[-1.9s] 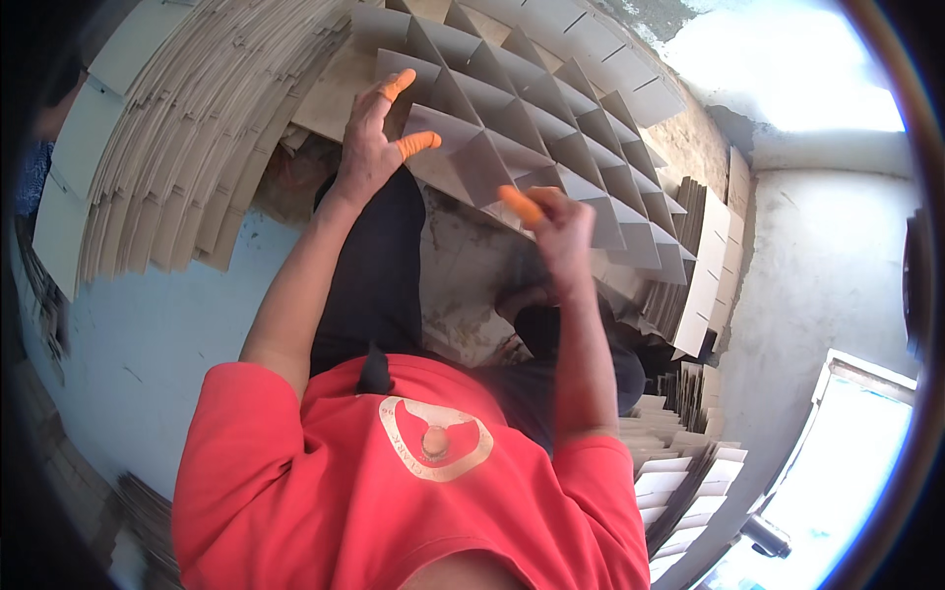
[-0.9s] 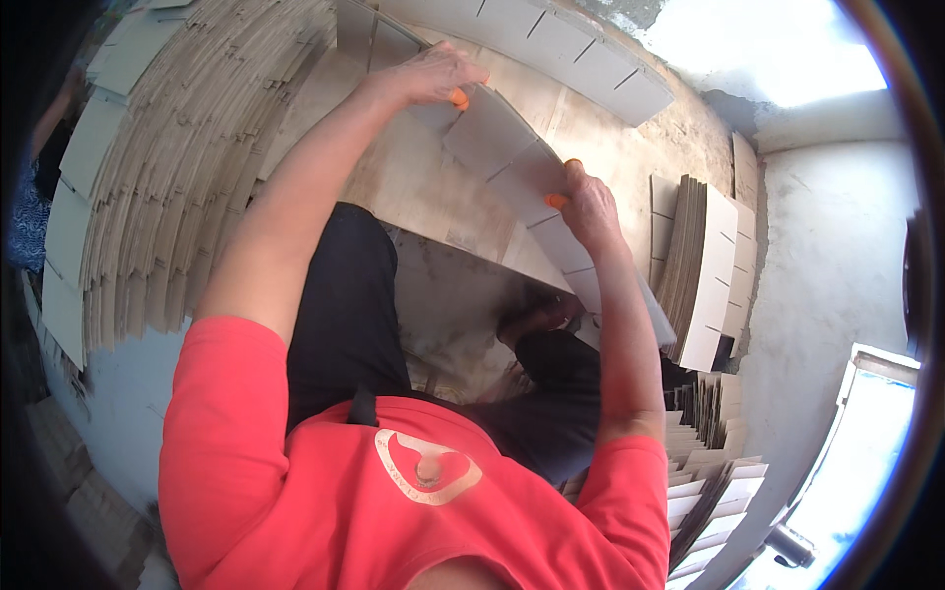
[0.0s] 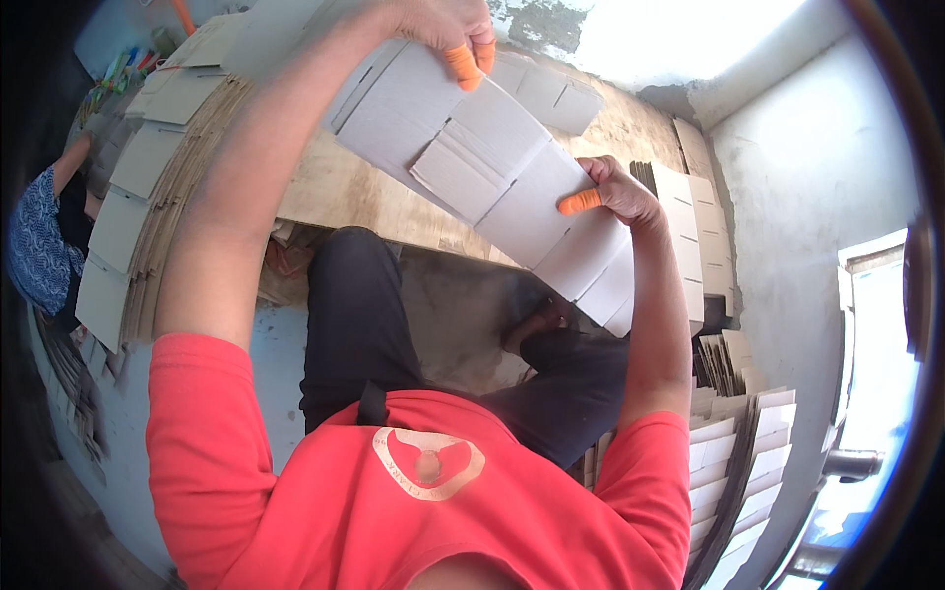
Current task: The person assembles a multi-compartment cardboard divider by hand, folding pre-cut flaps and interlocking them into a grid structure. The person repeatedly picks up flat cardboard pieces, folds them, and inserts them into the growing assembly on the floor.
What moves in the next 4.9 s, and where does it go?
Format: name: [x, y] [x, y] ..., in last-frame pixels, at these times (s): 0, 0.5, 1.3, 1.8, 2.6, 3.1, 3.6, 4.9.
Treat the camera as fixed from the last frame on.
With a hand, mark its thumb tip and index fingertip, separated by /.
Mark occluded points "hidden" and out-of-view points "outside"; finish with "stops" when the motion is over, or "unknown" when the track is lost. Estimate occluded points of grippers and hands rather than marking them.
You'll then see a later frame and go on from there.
assembled cardboard grid divider: [480, 162] [482, 171] [490, 139] [488, 128] [456, 114] [415, 65] [159, 102] [225, 66]
left hand: [463, 85]/[477, 74] [441, 89]/[444, 76] [335, 21]/[309, 8] [421, 126]/[420, 121] [443, 126]/[454, 98] [442, 116]/[454, 106] [194, 98]/[198, 78] [323, 104]/[330, 84]
right hand: [562, 213]/[552, 184] [598, 169]/[579, 175] [580, 198]/[580, 183] [574, 201]/[572, 185] [562, 192]/[567, 172] [589, 170]/[608, 142] [636, 217]/[645, 205] [652, 264]/[654, 267]

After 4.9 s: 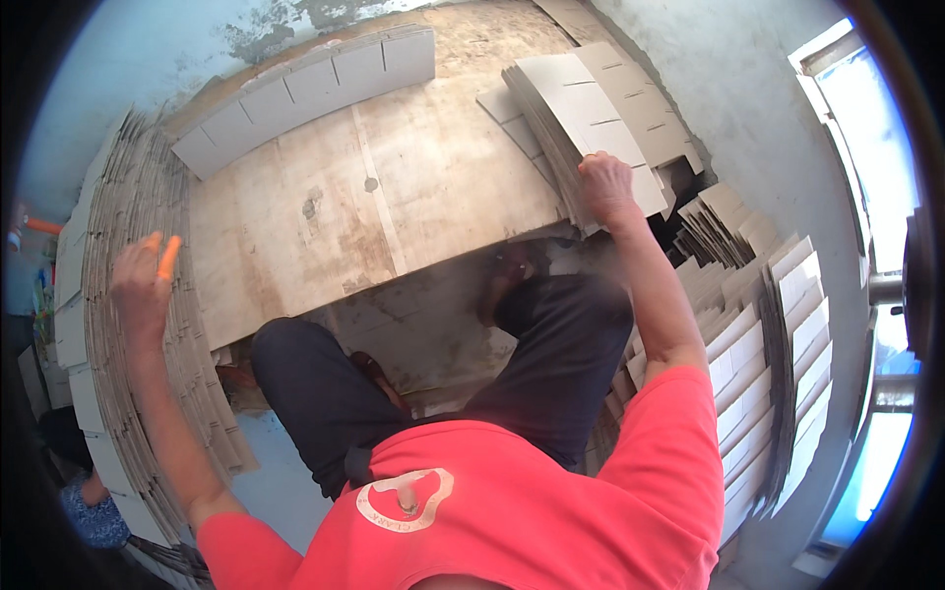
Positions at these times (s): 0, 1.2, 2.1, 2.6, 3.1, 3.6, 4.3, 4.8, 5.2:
short slotted cardboard panel: [588, 125] [407, 32] [406, 40] [395, 27] [385, 25] [375, 22] [378, 28] [387, 33] [393, 42]
long slotted cardboard strip: [295, 100] [303, 95] [341, 134] [365, 146] [370, 155] [368, 154] [369, 160] [374, 164] [379, 172]
long slotted cardboard strip: hidden hidden [315, 84] [315, 84] [300, 90] [295, 94] [301, 97] [318, 106] [333, 112]
left hand: [162, 255]/[154, 235] [349, 63]/[349, 53] [418, 112]/[421, 111] [372, 71]/[359, 42] [343, 62]/[346, 53] [350, 60]/[353, 58] [362, 81]/[364, 80] [373, 73]/[377, 75] [381, 81]/[384, 81]
right hand: [587, 172]/[591, 173] [495, 76]/[500, 67] [477, 103]/[478, 57] [472, 117]/[471, 63] [469, 115]/[468, 57] [468, 116]/[463, 55] [464, 118]/[462, 59] [466, 120]/[461, 62] [471, 130]/[464, 74]

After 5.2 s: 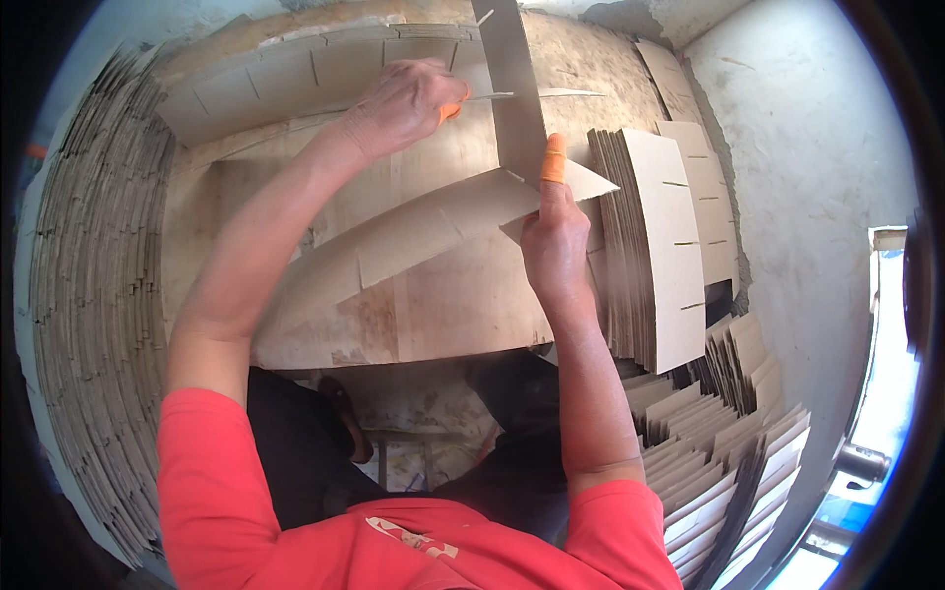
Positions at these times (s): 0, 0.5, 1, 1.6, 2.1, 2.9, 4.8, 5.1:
short slotted cardboard panel: [517, 103] [523, 103] [509, 115] [514, 143] [505, 167] [520, 167] [529, 152] [533, 147]
long slotted cardboard strip: [406, 240] [405, 243] [400, 263] [409, 293] [416, 299] [418, 299] [415, 287] [421, 274]
long slotted cardboard strip: [362, 118] [371, 134] [380, 140] [381, 159] [377, 205] [355, 196] [367, 144] [378, 157]
long slotted cardboard strip: [317, 71] [317, 71] [319, 75] [341, 93] [344, 132] [359, 139] [339, 85] [339, 85]
left hand: [441, 99]/[445, 101] [421, 53]/[406, 22] [390, 48]/[397, 38] [429, 62]/[440, 50] [418, 96]/[421, 85] [457, 240]/[460, 180] [467, 129]/[471, 127] [498, 144]/[501, 137]
right hand: [537, 207]/[560, 137] [535, 201]/[563, 134] [525, 226]/[554, 154] [534, 253]/[557, 177] [544, 265]/[549, 190] [545, 263]/[565, 191] [556, 250]/[566, 173] [552, 240]/[567, 171]

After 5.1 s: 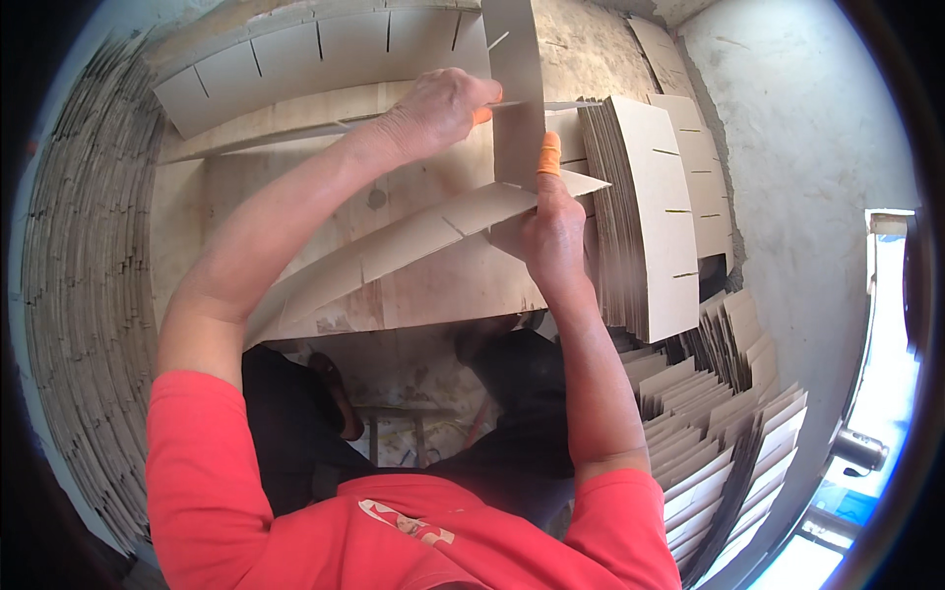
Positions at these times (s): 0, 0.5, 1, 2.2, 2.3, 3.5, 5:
short slotted cardboard panel: [518, 111] [516, 121] [529, 124] [514, 103] [511, 105] [514, 158] [551, 218]
long slotted cardboard strip: [406, 239] [401, 236] [409, 256] [412, 271] [411, 274] [415, 305] [400, 272]
long slotted cardboard strip: [362, 122] [364, 129] [360, 147] [380, 149] [378, 151] [378, 195] [365, 174]
long slotted cardboard strip: [328, 56] [328, 56] [328, 56] [322, 48] [321, 54] [341, 106] [346, 99]
left hand: [483, 108]/[485, 101] [480, 105]/[476, 98] [489, 124]/[489, 124] [405, 22]/[418, 11] [407, 32]/[419, 21] [443, 87]/[454, 72] [290, 195]/[291, 145]
right hand: [538, 203]/[552, 132] [546, 183]/[561, 130] [531, 164]/[576, 107] [523, 153]/[537, 124] [522, 154]/[537, 126] [534, 192]/[539, 188] [627, 272]/[651, 265]

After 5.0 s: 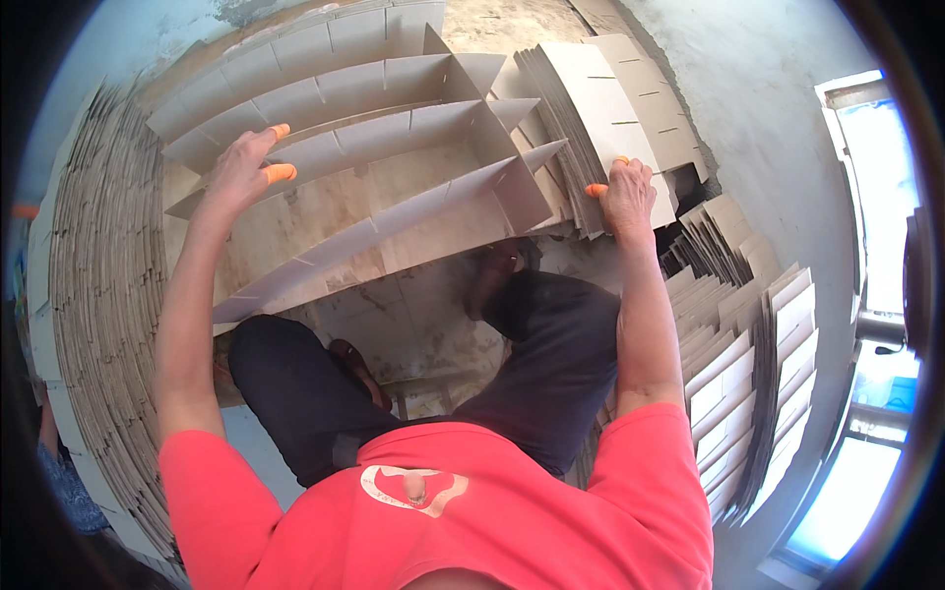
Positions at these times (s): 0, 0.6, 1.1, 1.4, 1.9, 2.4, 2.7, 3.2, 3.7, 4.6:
long slotted cardboard strip: [391, 221] [392, 191] [380, 196] [373, 201] [367, 206] [377, 206] [377, 206] [377, 206] [377, 206] [362, 210]
long slotted cardboard strip: [325, 96] [325, 96] [325, 96] [325, 96] [325, 96] [325, 105] [333, 116] [322, 109] stops
short slotted cardboard panel: [605, 125] [605, 114] [488, 108] [460, 105] [425, 109] [386, 119] [383, 124] [331, 141] stops
short slotted cardboard panel: hidden hidden [594, 121] [594, 121] [594, 121] [594, 121] [594, 121] [606, 124] [622, 113] [387, 138]
left hand: [289, 174]/[283, 136] [342, 209]/[348, 180] [385, 193]/[381, 173] [384, 193]/[381, 179] [408, 186]/[402, 168] [341, 93]/[333, 83] [336, 101]/[333, 89] [330, 161]/[318, 126] [333, 222]/[317, 186] [334, 210]/[332, 199]
right hand: [596, 187]/[617, 177] [609, 175]/[623, 174] [556, 122]/[559, 81] [532, 113]/[533, 82] [507, 129]/[507, 83] [478, 169]/[457, 116] [480, 171]/[472, 149] [593, 191]/[620, 186] [625, 171]/[645, 168] [432, 144]/[435, 73]

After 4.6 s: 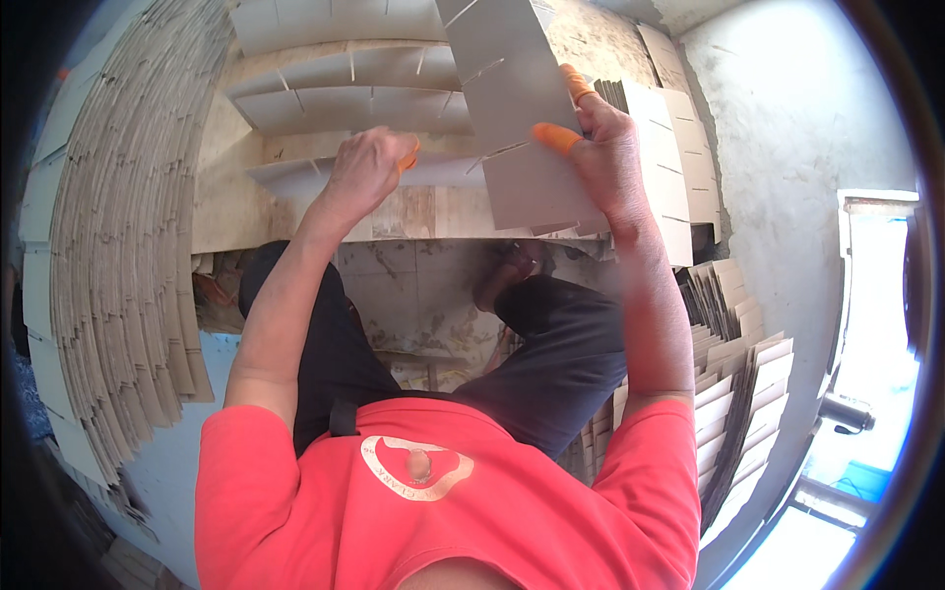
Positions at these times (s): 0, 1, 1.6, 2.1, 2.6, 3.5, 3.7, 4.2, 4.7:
long slotted cardboard strip: [399, 109] [399, 109] [397, 109] [415, 122] stops
long slotted cardboard strip: [384, 66] [384, 66] [384, 66] [389, 74] [387, 82] [460, 70] stops
short slotted cardboard panel: [517, 111] [466, 118] [459, 116] [457, 112] [450, 120] [461, 138] stops
short slotted cardboard panel: [660, 165] [660, 165] [660, 165] [660, 165] [660, 165] [679, 157] [679, 126] [437, 124] [403, 115]
left hand: [408, 159]/[408, 149] [409, 159]/[410, 148] [419, 101]/[416, 85] [403, 96]/[389, 87] [373, 60]/[377, 53] [377, 99]/[407, 49] [350, 153]/[357, 103] [349, 183]/[346, 168] [353, 178]/[351, 166]
right hand: [542, 131]/[561, 74] [496, 153]/[496, 94] [488, 151]/[490, 98] [491, 170]/[493, 113] [483, 171]/[475, 128] [664, 216]/[668, 217] [667, 196]/[677, 176] [499, 159]/[509, 96] [451, 152]/[443, 121]

